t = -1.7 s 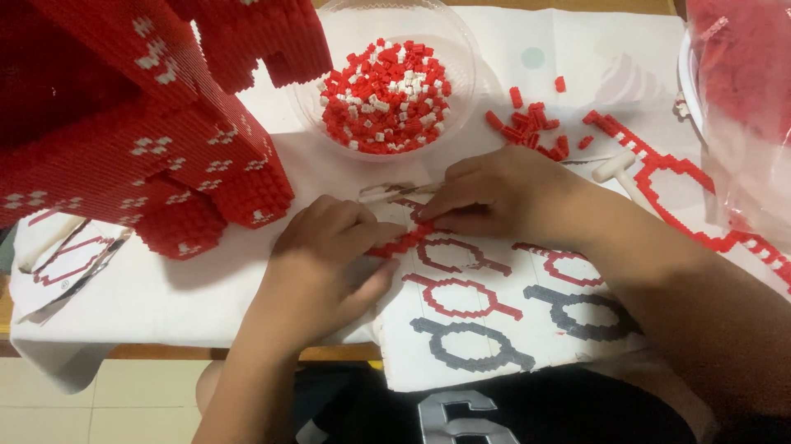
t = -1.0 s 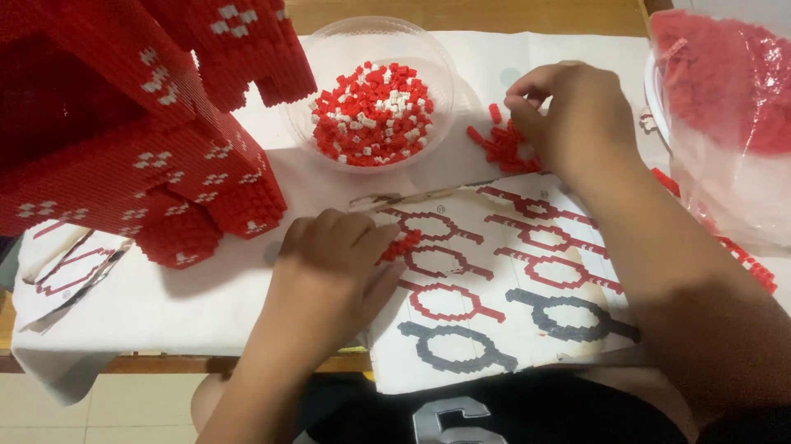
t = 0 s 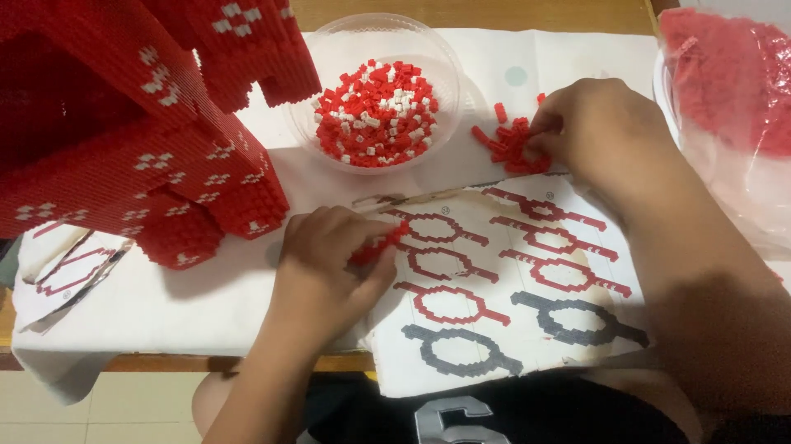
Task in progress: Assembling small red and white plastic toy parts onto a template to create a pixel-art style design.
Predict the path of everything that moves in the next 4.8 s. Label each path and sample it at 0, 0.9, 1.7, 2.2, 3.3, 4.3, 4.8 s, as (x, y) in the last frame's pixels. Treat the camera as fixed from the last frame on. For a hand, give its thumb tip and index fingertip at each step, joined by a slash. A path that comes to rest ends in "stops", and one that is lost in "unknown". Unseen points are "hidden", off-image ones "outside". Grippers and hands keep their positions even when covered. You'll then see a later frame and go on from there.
red and white brick strip: (379, 244) (386, 259) stops
small red brick: (535, 158) (418, 237) (413, 237) (412, 241) (411, 238) (409, 243) (408, 247)
left hand: (390, 252)/(391, 231) (399, 266)/(397, 256) (400, 268)/(395, 258) (396, 268)/(391, 265) (397, 268)/(395, 257) (396, 267)/(387, 264) (394, 267)/(391, 263)
right hand: (539, 145)/(541, 155) (430, 244)/(424, 239) (424, 239)/(417, 236) (421, 248)/(426, 248) (424, 239)/(416, 239) (417, 247)/(423, 247) (419, 252)/(419, 250)

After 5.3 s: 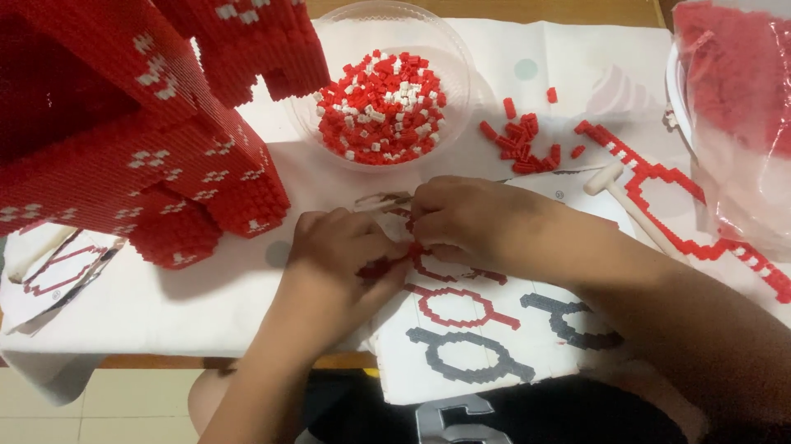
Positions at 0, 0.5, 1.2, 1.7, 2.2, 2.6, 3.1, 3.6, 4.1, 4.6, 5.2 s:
red and white brick strip: (392, 261) (397, 259) (471, 295) (476, 296) (471, 297) (426, 267) (420, 264) (419, 267) (418, 265) (443, 288) (442, 287)
small red brick: (415, 247) (422, 243) (479, 298) (485, 300) (481, 303) (459, 294) (450, 292) (456, 291) (449, 291) (453, 285) (456, 279)
left hand: (402, 267)/(395, 264) (409, 267)/(397, 267) (468, 314)/(468, 298) (470, 307)/(475, 298) (462, 305)/(464, 293) (447, 284)/(437, 279) (434, 286)/(433, 286) (436, 288)/(434, 288) (435, 286)/(433, 291) (443, 300)/(430, 299) (448, 297)/(442, 284)
right hand: (425, 251)/(426, 250) (435, 251)/(438, 245) (496, 316)/(488, 293) (499, 313)/(498, 299) (502, 315)/(481, 295) (462, 307)/(461, 291) (453, 304)/(440, 279) (469, 308)/(462, 292) (496, 287)/(484, 302) (533, 293)/(529, 268) (540, 278)/(539, 266)

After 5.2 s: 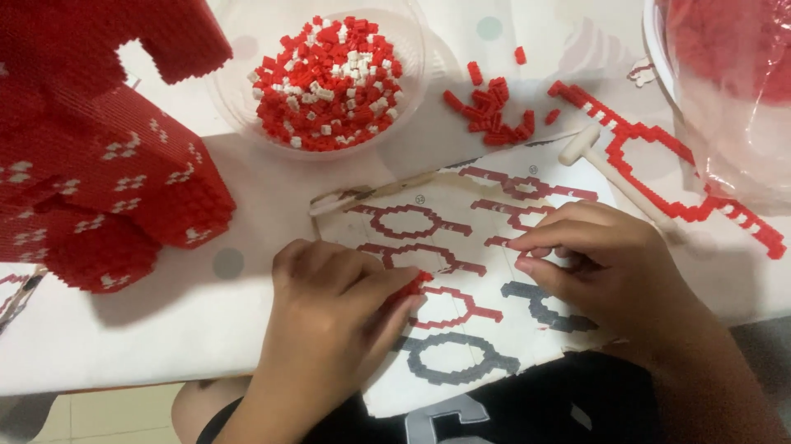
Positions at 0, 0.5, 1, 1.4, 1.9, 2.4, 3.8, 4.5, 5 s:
red and white brick strip: (410, 287) (403, 283) (382, 270) (379, 271) (381, 273) (379, 276) (385, 291) stops
left hand: (418, 297)/(410, 284) (399, 302)/(407, 273) (391, 296)/(384, 264) (381, 290)/(383, 266) (382, 294)/(384, 272) (384, 294)/(386, 270) (394, 303)/(399, 274) stops
right hand: (519, 263)/(516, 250) (518, 260)/(515, 247) (486, 180)/(479, 170) (374, 71)/(384, 73) (370, 63)/(360, 81) (411, 172)/(430, 188) (428, 264)/(425, 253) (425, 262)/(423, 256) (424, 252)/(441, 262)

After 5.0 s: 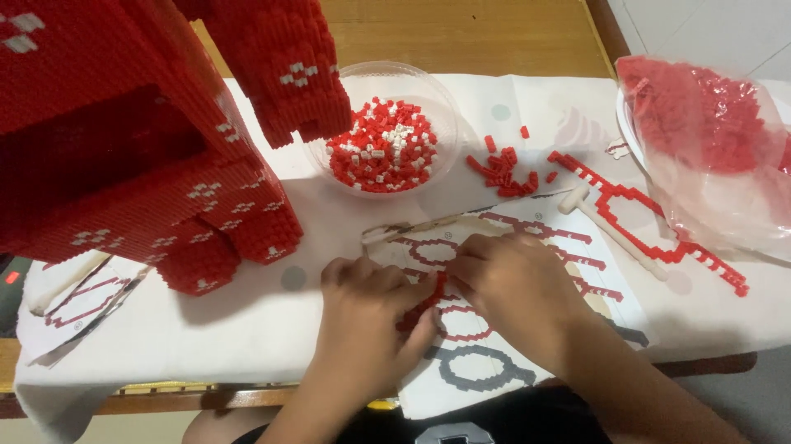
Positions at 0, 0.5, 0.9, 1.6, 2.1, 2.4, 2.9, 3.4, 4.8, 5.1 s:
red and white brick strip: (424, 302) (425, 303) (425, 301) (427, 293) (429, 293) (429, 292) (429, 292) (429, 292) (441, 300) (439, 295)
right hand: (452, 277)/(464, 287) (465, 280)/(461, 279) (466, 284)/(458, 274) (460, 287)/(458, 277) (458, 284)/(458, 274) (456, 283)/(457, 275) (451, 284)/(454, 283) (455, 285)/(462, 287) (458, 291)/(460, 281) (453, 293)/(460, 278)

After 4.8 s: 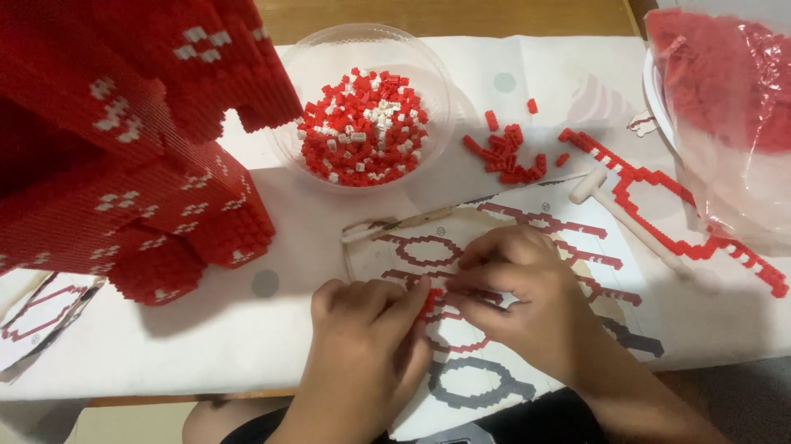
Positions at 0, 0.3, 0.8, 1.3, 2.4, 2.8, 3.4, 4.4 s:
red and white brick strip: (428, 308) (425, 303) (428, 301) (430, 299) (432, 297) hidden hidden (407, 304)
left hand: (416, 333)/(429, 284) (412, 327)/(423, 286) (410, 326)/(426, 292) (413, 325)/(427, 292) (410, 321)/(433, 279) (413, 326)/(438, 287) (411, 317)/(431, 286) (405, 312)/(417, 272)
right hand: (447, 296)/(449, 286) (442, 299)/(449, 282) (443, 293)/(444, 278) (446, 295)/(451, 291) (444, 295)/(448, 291) (442, 295)/(448, 293) (464, 282)/(455, 275) (528, 275)/(511, 266)

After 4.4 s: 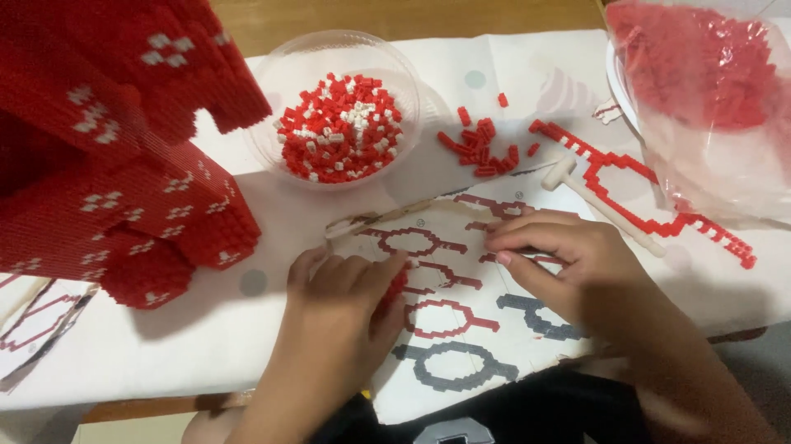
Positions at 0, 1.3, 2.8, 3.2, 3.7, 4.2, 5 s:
left hand: (391, 301)/(400, 261) (382, 300)/(382, 273) (390, 311)/(391, 276) (394, 321)/(401, 282) stops
right hand: (507, 258)/(490, 251) (339, 107)/(363, 108) (443, 297)/(443, 279) (439, 296)/(435, 282) (445, 285)/(440, 273) (442, 287)/(439, 275) (441, 271)/(422, 274)

